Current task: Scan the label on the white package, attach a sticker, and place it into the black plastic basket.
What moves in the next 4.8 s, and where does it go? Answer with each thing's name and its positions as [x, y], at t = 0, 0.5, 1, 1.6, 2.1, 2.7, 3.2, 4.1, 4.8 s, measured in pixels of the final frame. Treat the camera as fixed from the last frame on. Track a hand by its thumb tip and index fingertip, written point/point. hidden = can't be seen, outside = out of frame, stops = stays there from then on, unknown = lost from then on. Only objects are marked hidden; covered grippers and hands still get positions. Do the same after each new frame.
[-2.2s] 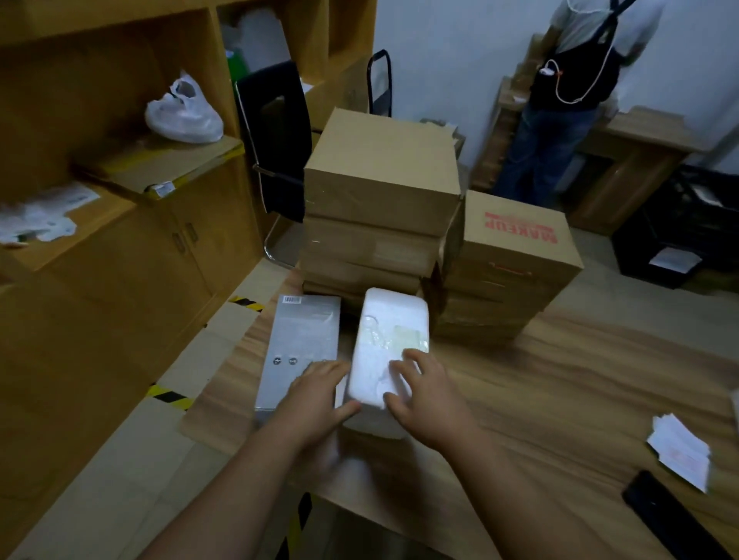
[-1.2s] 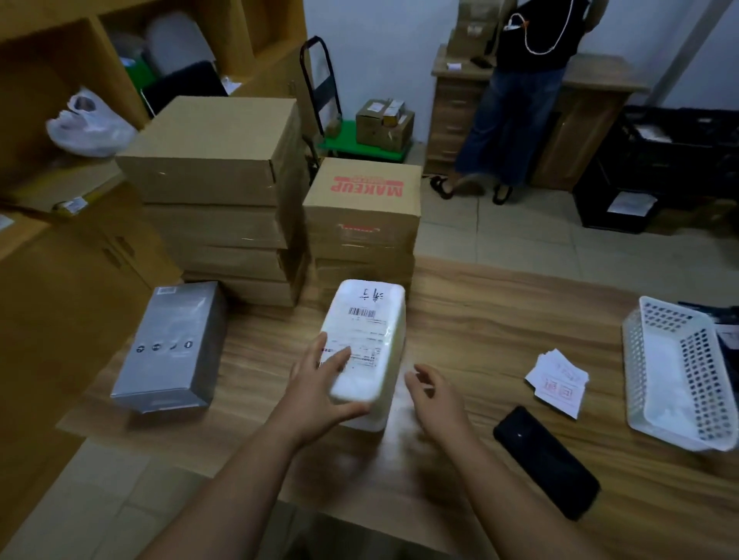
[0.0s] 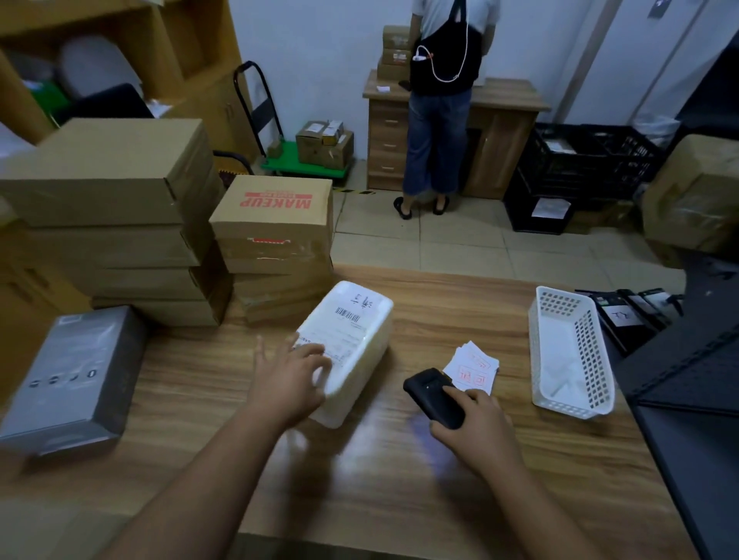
white foam package: [343, 349] [333, 355] [322, 371] [323, 350] [336, 346] [338, 338] [342, 335] [337, 338] [319, 349]
black handheld scanner: [436, 398] [432, 360] [428, 358] [401, 360] [393, 358] [403, 403] [412, 418] stops
white sticker with red stamp: [473, 371] [473, 371] [473, 371] [473, 371] [473, 371] [473, 371] [471, 369] [477, 345] [319, 315]
left hand: [324, 384]/[329, 359] [295, 405]/[302, 372] [332, 369]/[307, 354] [344, 395]/[303, 339] [350, 394]/[307, 337] [352, 383]/[311, 336] [352, 381]/[313, 337] [344, 379]/[308, 336] [298, 307]/[291, 285]
right hand: [433, 419]/[444, 381] [427, 385]/[438, 346] [423, 383]/[433, 343] [402, 383]/[402, 351] [400, 378]/[399, 345] [399, 423]/[410, 391] [474, 380]/[483, 367] [482, 346]/[484, 339] [340, 326]/[339, 314]

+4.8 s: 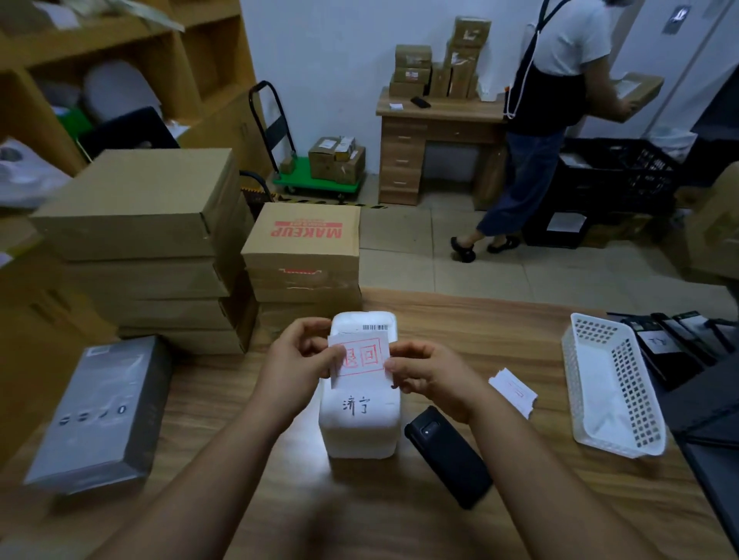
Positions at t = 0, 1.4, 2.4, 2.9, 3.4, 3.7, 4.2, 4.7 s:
white sticker with red stamp: [360, 356] [357, 343] [354, 349] [348, 342] [349, 351] [354, 343] [358, 329] [511, 350]
left hand: [340, 349]/[333, 325] [333, 326]/[322, 322] [349, 320]/[352, 316] [358, 312]/[352, 298] [353, 318]/[345, 299] [363, 332]/[368, 334] [339, 310]/[342, 325] [493, 337]/[497, 348]
right hand: [384, 369]/[381, 355] [392, 376]/[386, 360] [375, 335]/[377, 328] [383, 326]/[382, 328] [378, 330]/[379, 335] [375, 331]/[372, 336] [387, 341]/[379, 346] [513, 355]/[505, 359]

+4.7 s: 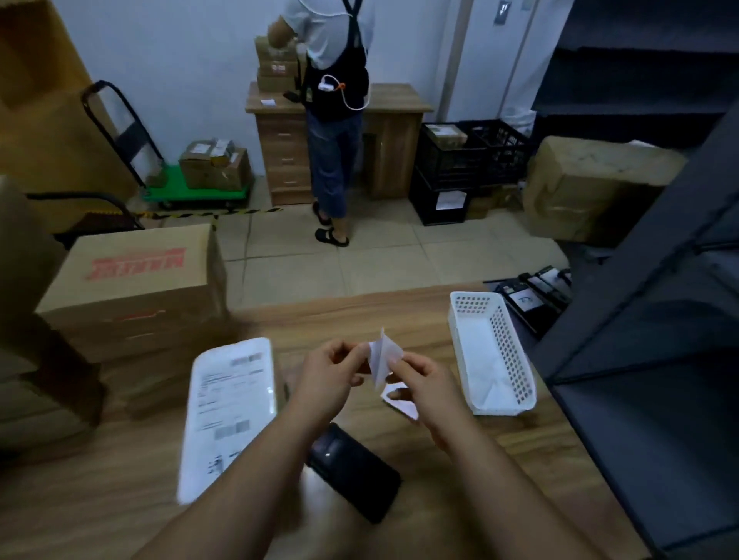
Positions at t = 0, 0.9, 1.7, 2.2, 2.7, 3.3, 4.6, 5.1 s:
white foam package: [231, 418] [231, 418] [231, 418] [231, 418] [231, 418] [231, 418] [230, 418] [85, 435]
white sticker with red stamp: [379, 360] [438, 330] [213, 384] [213, 415] [250, 452] [250, 461] [251, 438] [150, 498]
left hand: [365, 347]/[370, 358] [419, 322]/[424, 328] [163, 384]/[176, 373] [191, 418]/[194, 416] [212, 469]/[209, 429] [222, 447]/[212, 430] [227, 493]/[189, 424] outside
right hand: [389, 359]/[382, 366] [490, 353]/[491, 337] [240, 385]/[239, 388] [237, 404]/[236, 421] [264, 441]/[272, 455] [268, 448]/[289, 454] [261, 478]/[252, 406] [171, 544]/[161, 422]

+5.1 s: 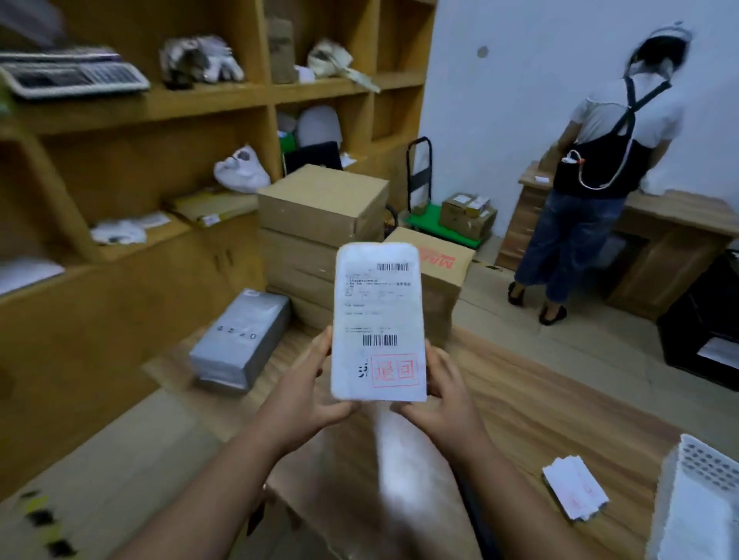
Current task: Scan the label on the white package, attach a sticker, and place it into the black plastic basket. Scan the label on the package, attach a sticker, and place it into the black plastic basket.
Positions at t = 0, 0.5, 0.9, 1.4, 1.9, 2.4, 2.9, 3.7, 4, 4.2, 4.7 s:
white foam package: [379, 322] outside hidden hidden hidden hidden hidden hidden hidden hidden hidden
white sticker with red stamp: [396, 373] outside hidden hidden hidden hidden hidden hidden hidden hidden hidden
left hand: [360, 402]/[337, 323] outside unknown
right hand: [390, 406]/[415, 340] outside unknown

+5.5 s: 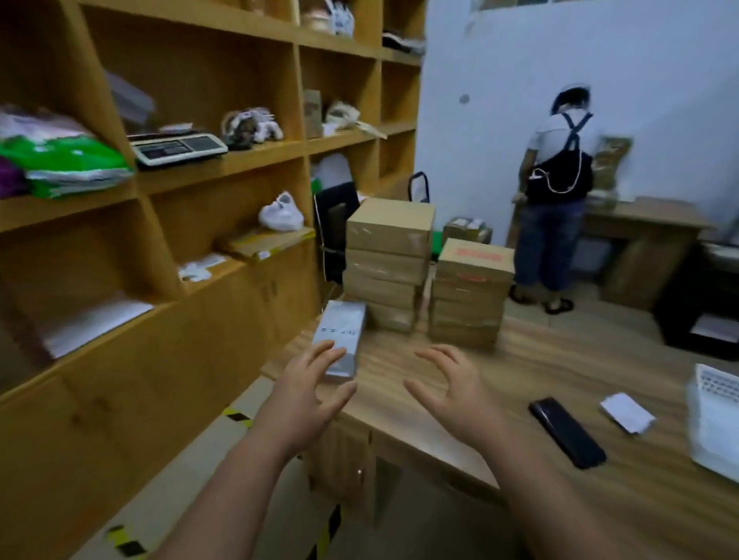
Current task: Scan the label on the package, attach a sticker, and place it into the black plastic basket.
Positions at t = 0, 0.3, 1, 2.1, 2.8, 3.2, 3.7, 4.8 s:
gray box package: [339, 337] [339, 337] [340, 327] [502, 359] [504, 372] stops
black handheld scanner: [567, 432] [567, 432] [567, 432] [567, 432] [560, 428] [571, 393] [557, 384] [567, 440]
left hand: [354, 380]/[346, 342] [359, 361]/[351, 338] [328, 344]/[321, 329] [499, 392]/[490, 362] [514, 404]/[500, 383] [516, 401]/[498, 375] [509, 403]/[480, 379] [533, 395]/[506, 379]
right hand: [404, 380]/[411, 349] [405, 361]/[409, 337] [346, 342]/[352, 331] [517, 382]/[520, 362] [558, 442]/[564, 414] [578, 400]/[571, 380] [575, 385]/[557, 368] [626, 408]/[641, 408]

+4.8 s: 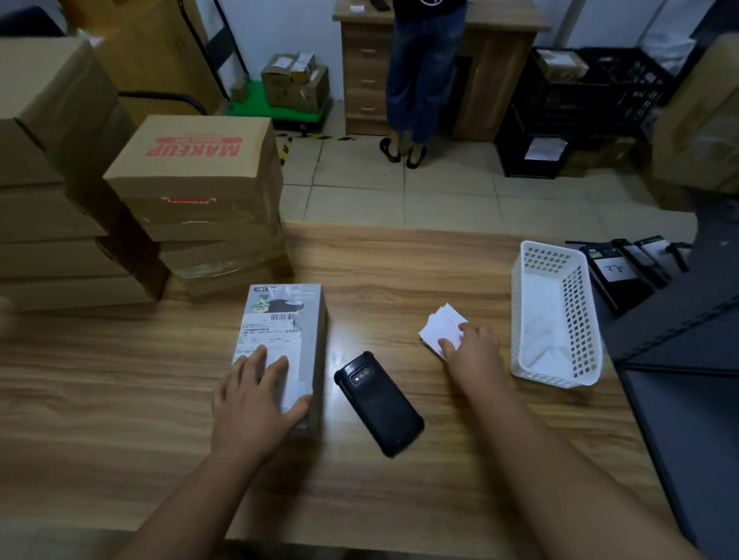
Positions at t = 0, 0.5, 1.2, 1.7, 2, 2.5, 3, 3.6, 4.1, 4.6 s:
gray box package: [281, 352] [282, 350] [271, 366] stops
white sticker with red stamp: [446, 330] [446, 334] [294, 351] [186, 328] [184, 307] [187, 330] [198, 350] [216, 322] [198, 311] [156, 305]
left hand: [306, 398]/[282, 362] [307, 394]/[284, 358] [274, 352]/[275, 340] [196, 315]/[197, 332] [194, 294]/[198, 302] [239, 334]/[242, 306] [249, 324]/[256, 312] [256, 316]/[261, 300] [248, 323]/[250, 303] [214, 322]/[221, 312]
right hand: [444, 338]/[462, 325] [459, 338]/[457, 340] [319, 329]/[319, 334] [256, 325]/[249, 322] [259, 330]/[260, 325] [266, 335]/[265, 340] [258, 322]/[249, 329] [262, 310]/[254, 316] [250, 312]/[241, 322] [220, 318]/[215, 326]

